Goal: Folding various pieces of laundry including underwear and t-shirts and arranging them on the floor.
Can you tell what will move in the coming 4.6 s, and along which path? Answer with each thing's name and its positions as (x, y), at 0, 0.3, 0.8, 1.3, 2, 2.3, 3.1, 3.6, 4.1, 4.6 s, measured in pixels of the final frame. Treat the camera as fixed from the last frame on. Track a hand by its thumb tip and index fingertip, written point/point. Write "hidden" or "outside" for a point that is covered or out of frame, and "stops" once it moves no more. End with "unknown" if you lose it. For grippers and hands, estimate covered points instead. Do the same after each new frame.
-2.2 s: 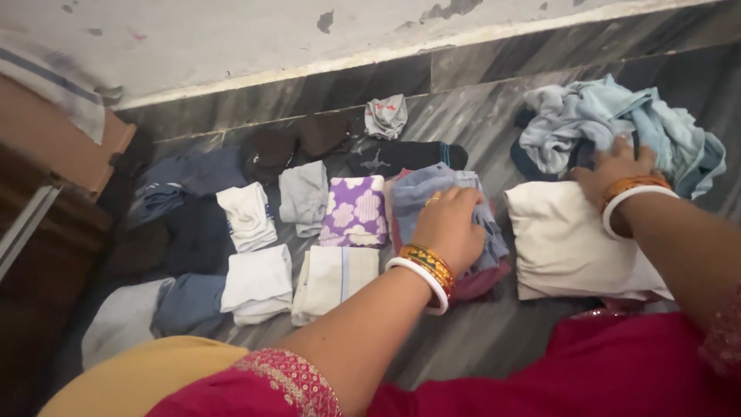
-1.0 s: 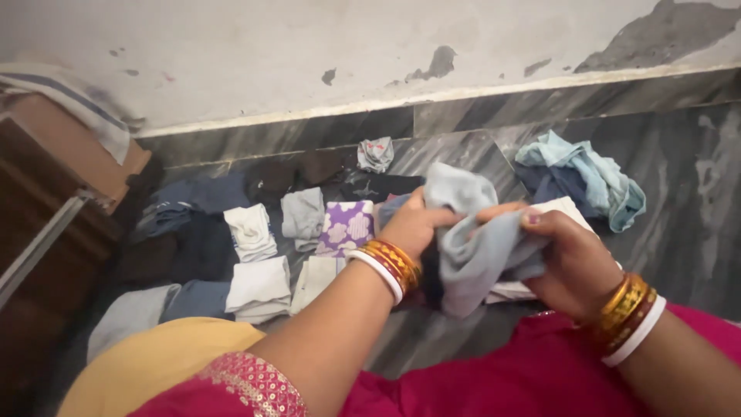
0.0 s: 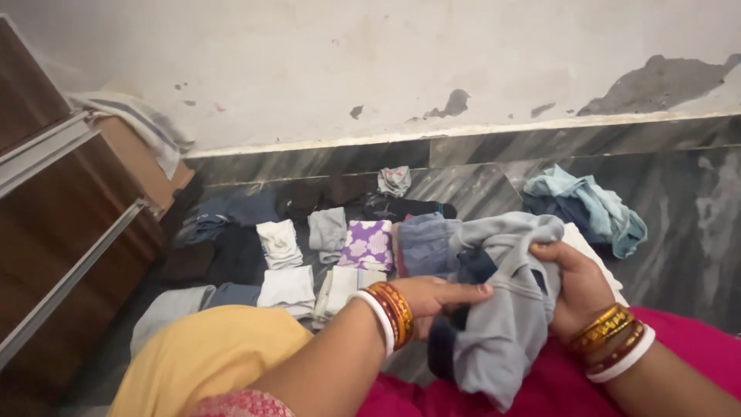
grey underwear with navy waistband: (500, 303) (514, 294) (443, 278) (438, 313) (457, 270) (460, 263) (475, 297) (478, 292) (469, 282) (485, 255)
left hand: (485, 282)/(494, 303) (494, 296)/(508, 315) (416, 268)/(426, 243) (428, 280)/(437, 256) (411, 227)/(414, 200) (390, 217)/(411, 194) (464, 261)/(460, 217) (471, 252)/(471, 227) (459, 224)/(439, 213) (427, 204)/(429, 204)
right hand: (536, 248)/(512, 236) (560, 251)/(531, 232) (518, 289)/(519, 262) (462, 308)/(476, 296) (508, 237)/(496, 226) (505, 206)/(515, 214) (481, 237)/(497, 238) (519, 216)/(514, 205) (502, 227)/(503, 226) (511, 187)/(541, 156)

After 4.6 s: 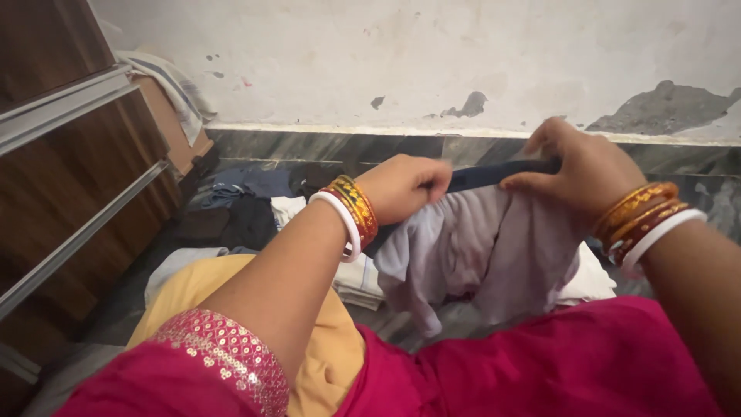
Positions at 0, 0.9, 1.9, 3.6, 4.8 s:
grey underwear with navy waistband: (480, 246) (437, 194) (507, 236) (439, 246) (464, 286)
left hand: (430, 194)/(432, 195) (439, 199)/(409, 140) (416, 240)/(418, 210) (451, 323)/(449, 245) (500, 253)/(485, 252)
right hand: (510, 184)/(541, 157) (416, 287)/(405, 280) (592, 226)/(573, 207) (446, 290)/(453, 246) (671, 230)/(657, 227)

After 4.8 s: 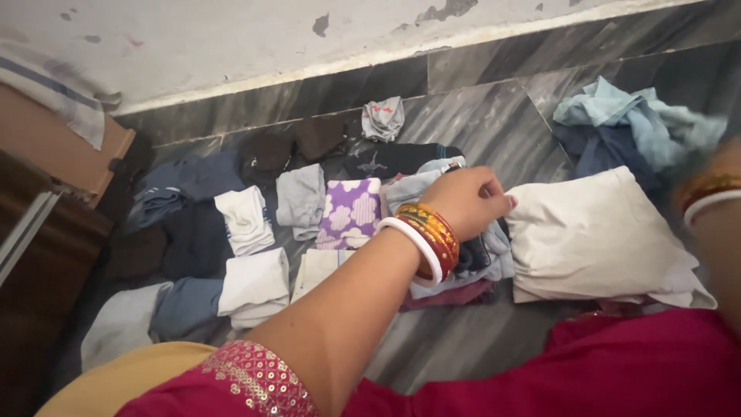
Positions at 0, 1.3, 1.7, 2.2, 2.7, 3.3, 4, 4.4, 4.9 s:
light blue underwear: (643, 122) hidden hidden (490, 247) (449, 289) (427, 224) hidden (438, 312) (435, 259)
left hand: (515, 203)/(494, 202) (468, 170)/(469, 163) (378, 83)/(372, 98) (411, 128)/(409, 194) (400, 149)/(410, 154) (357, 101)/(339, 40) (463, 171)/(410, 51) (414, 123)/(429, 112) (461, 153)/(449, 133)
right hand: outside/(729, 101) (523, 213)/(519, 182) (499, 222)/(499, 189) (575, 4)/outside (590, 27)/outside (637, 41)/(609, 45) (514, 214)/(528, 108) (514, 200)/(497, 159) (537, 193)/(531, 161)

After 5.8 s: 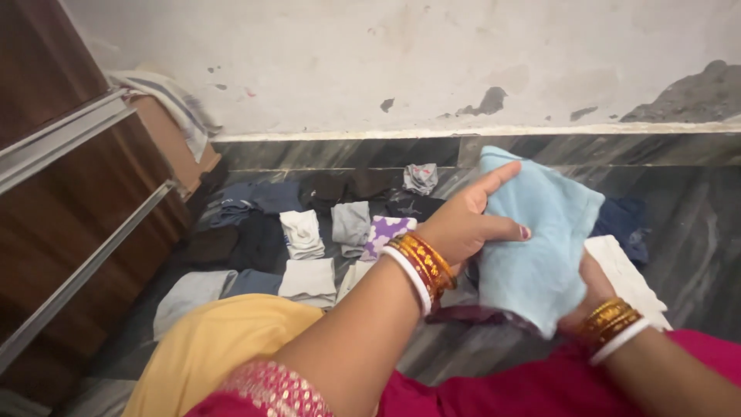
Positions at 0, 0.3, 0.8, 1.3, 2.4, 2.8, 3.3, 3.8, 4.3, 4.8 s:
light blue underwear: (535, 237) (504, 205) (480, 238) (472, 239) (469, 249) (477, 265) (488, 262) (497, 256) (506, 247) (476, 212)
dark blue underwear: (623, 222) (623, 222) (623, 222) (623, 222) (623, 222) (623, 222) (623, 222) (576, 229) (581, 234) (557, 226)
folded white t-shirt: (619, 278) (619, 278) (619, 278) (619, 278) (619, 278) (619, 278) (590, 299) (601, 326) stops
stack of folded blue and maroon underwear: (463, 310) (463, 310) (463, 310) (463, 310) (463, 310) (463, 310) (441, 253) (484, 313) (495, 304) (504, 295)
left hand: (524, 232)/(526, 168) (489, 218)/(472, 152) (459, 253)/(447, 220) (459, 264)/(440, 227) (474, 288)/(465, 244) (482, 297)/(472, 255) (489, 292)/(482, 256) (491, 283)/(488, 251) (501, 272)/(498, 240) (486, 219)/(510, 229)
right hand: (563, 189)/(506, 209) (534, 193)/(519, 169) (503, 247)/(515, 218) (504, 240)/(507, 203) (466, 275)/(472, 229) (527, 260)/(529, 237) (578, 330)/(559, 266) (572, 255)/(588, 253) (607, 216)/(609, 205) (636, 145)/(612, 163)

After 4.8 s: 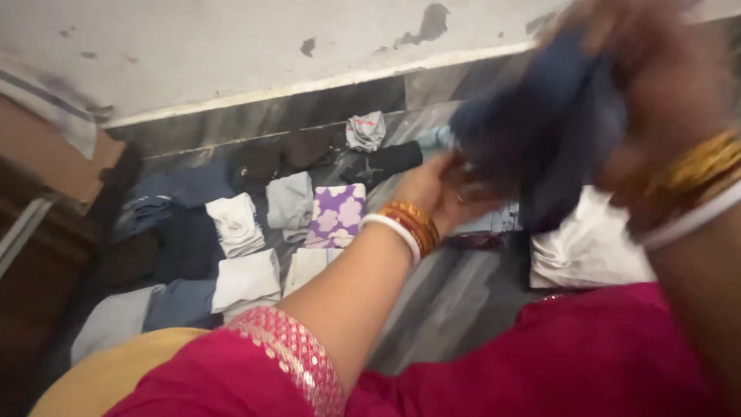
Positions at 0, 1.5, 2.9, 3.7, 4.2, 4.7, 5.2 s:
dark blue underwear: (544, 133) (419, 254) (405, 218) (423, 258) (426, 234) (371, 260) (359, 234)
left hand: (451, 150)/(479, 156) (404, 173)/(397, 164) (320, 162)/(343, 151) (436, 187)/(425, 177) (399, 168)/(412, 155) (377, 127)/(382, 122) (384, 158)/(384, 114)
right hand: outside/(605, 32) (459, 205)/(442, 135) (466, 145)/(513, 129) (445, 151)/(459, 162) (485, 153)/(475, 127) (400, 191)/(399, 170) (403, 179)/(435, 133)

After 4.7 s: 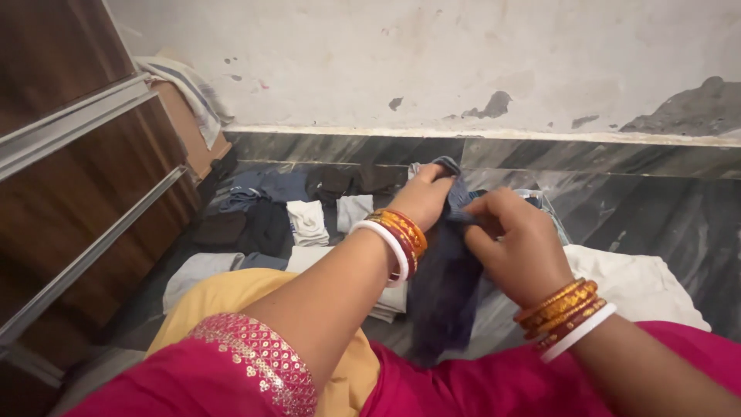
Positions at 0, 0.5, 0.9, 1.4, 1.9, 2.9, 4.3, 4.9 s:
light blue underwear: (535, 206) (535, 206) (535, 206) (535, 206) (535, 206) (495, 219) (502, 182) (502, 182)
dark blue underwear: (446, 272) (444, 247) (456, 237) (496, 246) (491, 308) (442, 284) (471, 235) (511, 208)
left hand: (452, 176)/(455, 174) (460, 200)/(465, 166) (420, 180)/(452, 130) (431, 225)/(434, 166) (515, 279)/(514, 276) (438, 255)/(434, 252) (451, 207)/(464, 218) (477, 193)/(469, 171)
right hand: (471, 228)/(473, 210) (475, 219)/(508, 189) (511, 291)/(488, 274) (560, 219)/(533, 222) (515, 262)/(503, 262) (502, 225)/(503, 207) (518, 177)/(502, 195) (542, 192)/(545, 179)

